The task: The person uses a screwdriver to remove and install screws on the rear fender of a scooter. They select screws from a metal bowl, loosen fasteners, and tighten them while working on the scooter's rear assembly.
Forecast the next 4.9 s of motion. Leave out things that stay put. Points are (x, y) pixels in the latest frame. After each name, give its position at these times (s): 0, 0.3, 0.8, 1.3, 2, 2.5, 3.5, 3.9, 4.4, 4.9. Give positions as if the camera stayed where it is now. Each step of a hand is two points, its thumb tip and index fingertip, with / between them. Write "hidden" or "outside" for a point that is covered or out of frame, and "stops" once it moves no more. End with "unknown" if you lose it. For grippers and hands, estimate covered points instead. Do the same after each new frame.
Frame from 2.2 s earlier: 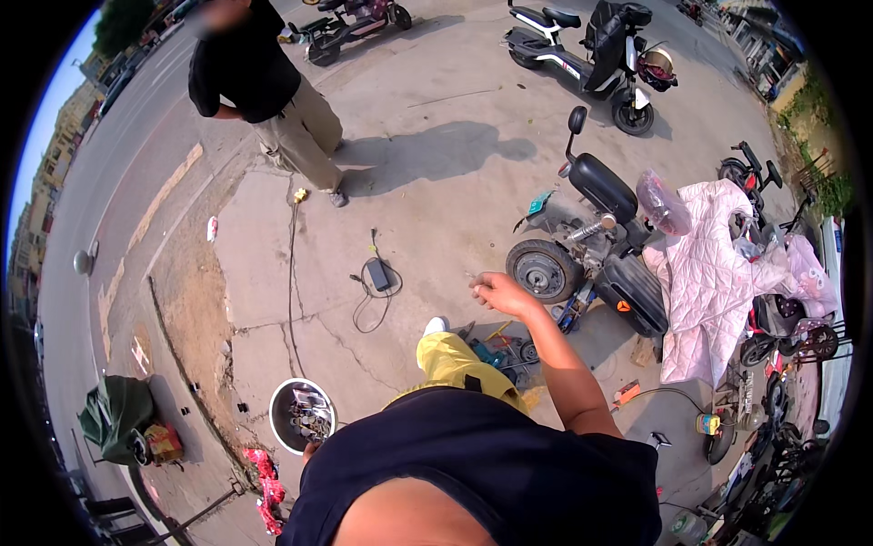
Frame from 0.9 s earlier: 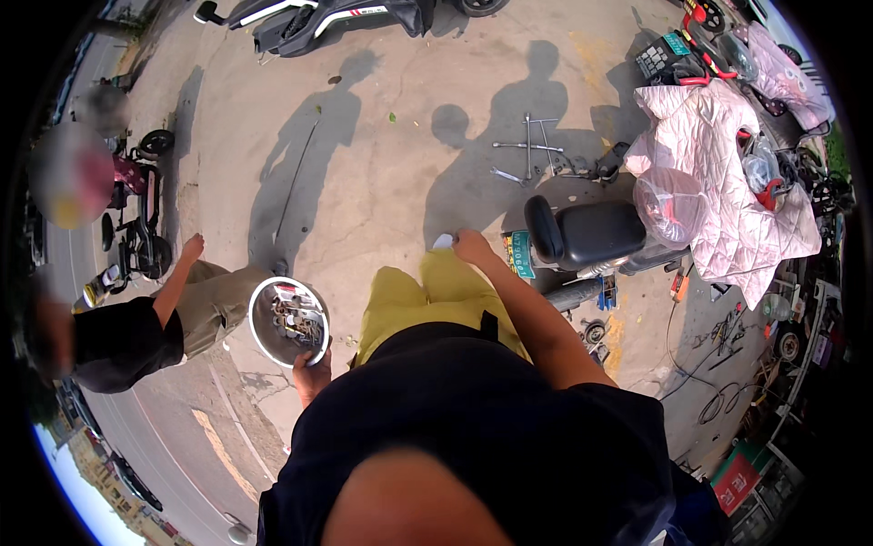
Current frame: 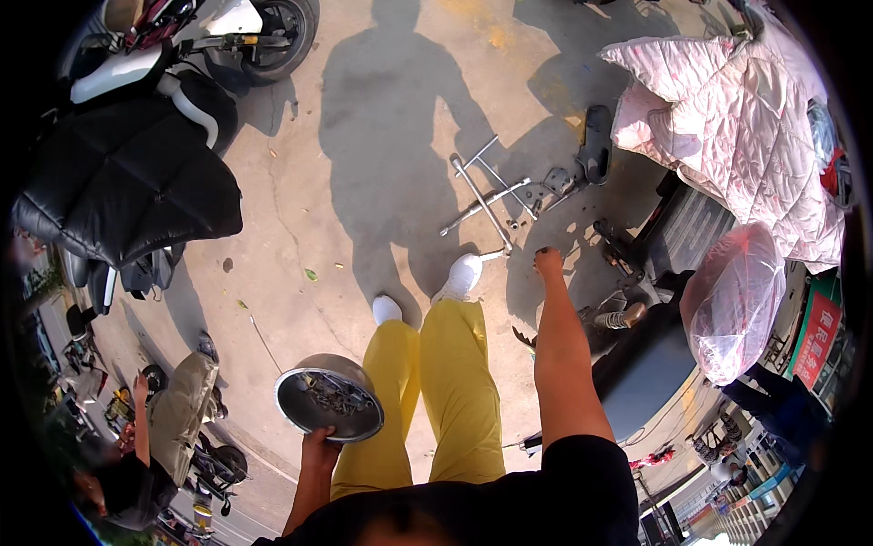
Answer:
metal bowl of screws: (329, 399) (314, 348) (317, 349) (304, 385) (261, 473) (223, 476) (150, 436) (110, 396) (82, 360) (67, 315)
black-handled screwdriver: (563, 197) (563, 197) (570, 218) (442, 361) (302, 486) (281, 420) (159, 375) (144, 378) (111, 357) (96, 364)
left hand: (331, 430)/(326, 400) (335, 369)/(334, 349) (325, 378)/(328, 361) (311, 422)/(315, 402) (279, 492)/(278, 479) (236, 496)/(233, 483) (151, 453)/(154, 443) (114, 412)/(116, 403) (84, 375)/(85, 367) (66, 324)/(68, 316)
right hand: (538, 250)/(537, 251) (550, 210)/(553, 214) (562, 223)/(555, 225) (457, 327)/(452, 332) (316, 459)/(319, 453) (271, 376)/(281, 382) (177, 366)/(181, 361) (162, 367)/(165, 370) (131, 358)/(135, 359) (116, 364)/(121, 369)

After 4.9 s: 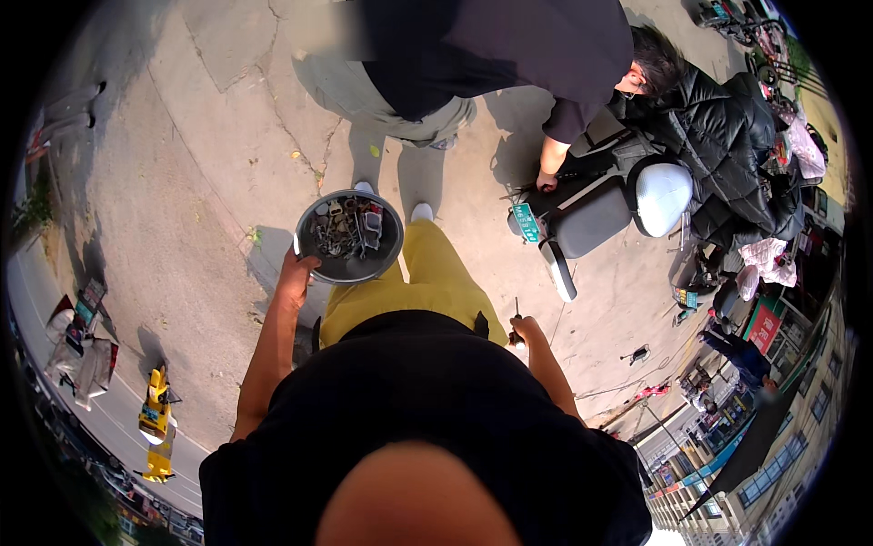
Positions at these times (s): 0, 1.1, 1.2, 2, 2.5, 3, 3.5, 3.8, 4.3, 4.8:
metal bowl of screws: (349, 236) (574, 140) (603, 136) (645, 201) (568, 127) (447, 108) (431, 131) stops
black-handled screwdriver: (517, 325) (495, 323) (489, 321) (577, 211) (516, 74) (432, 79) (448, 71) outside (425, 154) (448, 163)
left hand: (314, 260)/(316, 240) (522, 129)/(519, 122) (551, 117)/(547, 112) (632, 162)/(621, 170) (569, 108)/(558, 119) (506, 28)/(503, 47) (496, 4)/(497, 20) outside/(520, 1) (499, 159)/(495, 180) (527, 126)/(521, 133)
right hand: (509, 319)/(512, 325) (500, 314)/(492, 319) (498, 314)/(487, 317) (595, 207)/(573, 208) (525, 91)/(515, 97) (433, 89)/(431, 88) (453, 77)/(453, 73) outside (433, 152)/(427, 153) (461, 167)/(454, 168)

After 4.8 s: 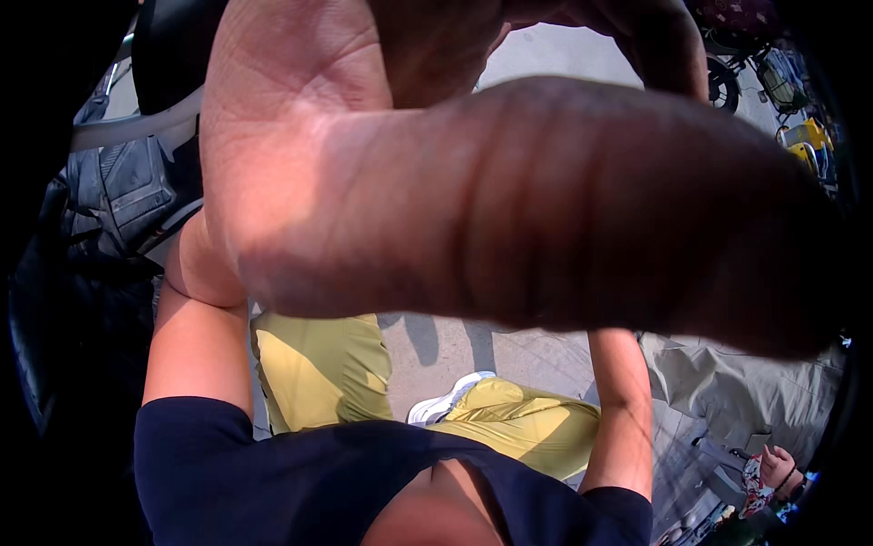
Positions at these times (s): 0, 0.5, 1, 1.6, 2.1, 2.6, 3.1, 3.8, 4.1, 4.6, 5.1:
black-handled screwdriver: (546, 216) (519, 181) (648, 208) (473, 213) (408, 161) (404, 208) (394, 219) (417, 199) (410, 158) (406, 155) (410, 229)
left hand: (488, 310)/(530, 283) (508, 320)/(516, 311) unknown
right hand: (533, 200)/(539, 203) (511, 228)/(513, 242) (634, 201)/(619, 200) (457, 218)/(459, 221) (391, 152)/(392, 160) (392, 205)/(392, 213) (384, 226)/(388, 230) (403, 196)/(404, 200) (392, 157)/(395, 167) (389, 156)/(395, 166) (405, 243)/(414, 238)

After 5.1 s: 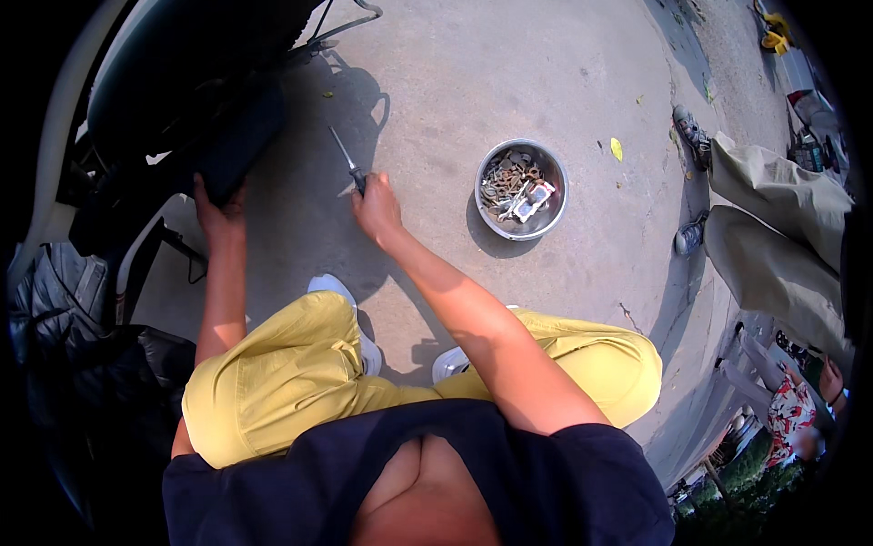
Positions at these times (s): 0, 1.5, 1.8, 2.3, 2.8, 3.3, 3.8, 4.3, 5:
black-handled screwdriver: (355, 171) (423, 208) (437, 214) (453, 218) stops
long thin screw: hidden hidden hidden hidden (521, 193) (530, 190) (386, 165) (234, 139) (230, 137)
left hand: (199, 173)/(207, 167) (430, 230)/(446, 213) (395, 213)/(403, 194) (415, 233)/(424, 220) (415, 237)/(421, 228) (411, 228)/(417, 220) (382, 202)/(387, 192) (248, 168)/(253, 158) (273, 176)/(281, 167)
right hand: (356, 188)/(365, 178) (434, 235)/(451, 208) (453, 235)/(460, 225) (538, 205)/(543, 198) (529, 208)/(528, 203) (551, 207)/(546, 201) (428, 172)/(422, 163) (290, 121)/(293, 116) (289, 117)/(290, 114)

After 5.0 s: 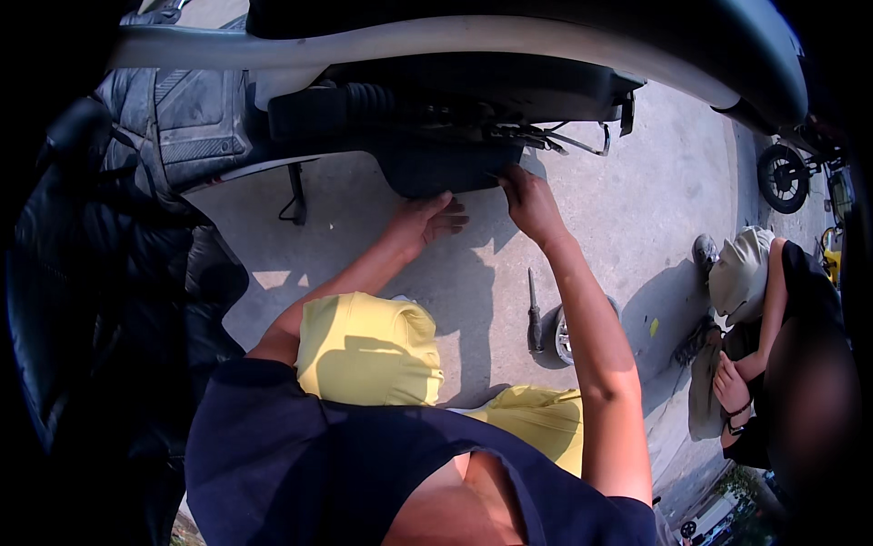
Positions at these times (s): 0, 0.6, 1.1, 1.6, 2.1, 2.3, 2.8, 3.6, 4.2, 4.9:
black-handled screwdriver: (535, 315) (535, 315) (535, 315) (535, 315) (535, 315) (535, 315) (533, 307) (547, 237) (496, 191) (506, 162)
long thin screw: (494, 177) (511, 181) (474, 175) (433, 170) (425, 177) (468, 277) (531, 297) stops
small black cap: hidden hidden (370, 173) (378, 172) (405, 198) (416, 208) (456, 264) (500, 326) stops
small black cap: hidden hidden hidden hidden hidden (427, 207) (467, 262) (509, 322) stops
left hand: (453, 207)/(455, 200) (475, 184)/(471, 172) (397, 167)/(388, 170) (408, 166)/(393, 159) (409, 170)/(408, 157) (429, 208)/(422, 199) (483, 321)/(494, 317) (460, 190)/(462, 174) (500, 189)/(506, 146) (506, 176)/(520, 148)
right hand: (503, 179)/(502, 175) (514, 192)/(511, 189) (432, 186)/(434, 183) (438, 173)/(441, 170) (436, 187)/(439, 181) (461, 274)/(465, 268) (529, 329)/(529, 333) (562, 263)/(563, 232) (509, 170)/(518, 181) (526, 151)/(533, 158)

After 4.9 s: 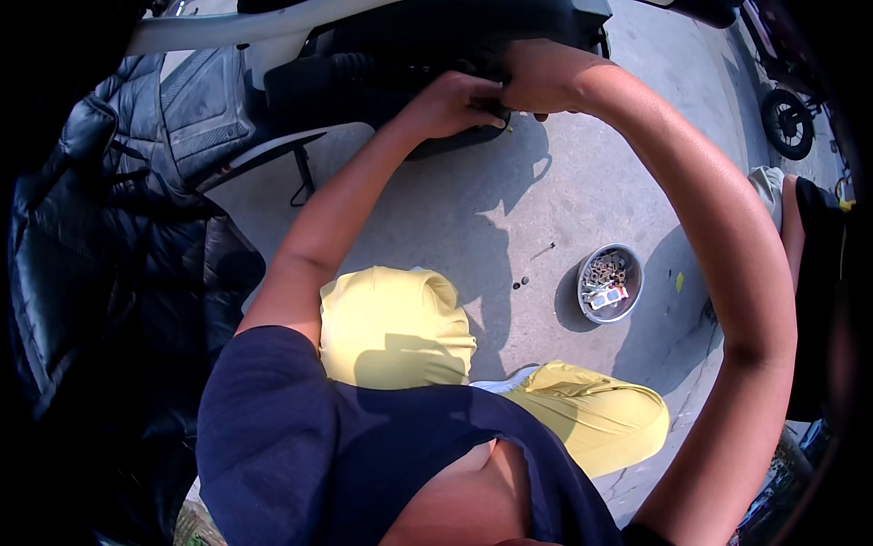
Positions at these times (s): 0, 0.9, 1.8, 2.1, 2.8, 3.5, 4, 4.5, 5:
black-handled screwdriver: (488, 102) hidden hidden (514, 139) (497, 124) (477, 113) (487, 120) (479, 109) (482, 107)
left hand: (498, 126)/(508, 99) (513, 130)/(518, 112) (487, 128)/(478, 103) (496, 129)/(487, 98) (492, 112)/(481, 93) (501, 121)/(487, 89) (501, 122)/(492, 97) (493, 121)/(485, 92) (491, 124)/(488, 90)
right hand: (507, 92)/(518, 100) (490, 127)/(472, 108) (479, 116)/(455, 93) (488, 112)/(470, 91) (489, 115)/(472, 83) (502, 117)/(477, 82) (489, 100)/(476, 81) (501, 102)/(482, 77) (494, 91)/(503, 72)

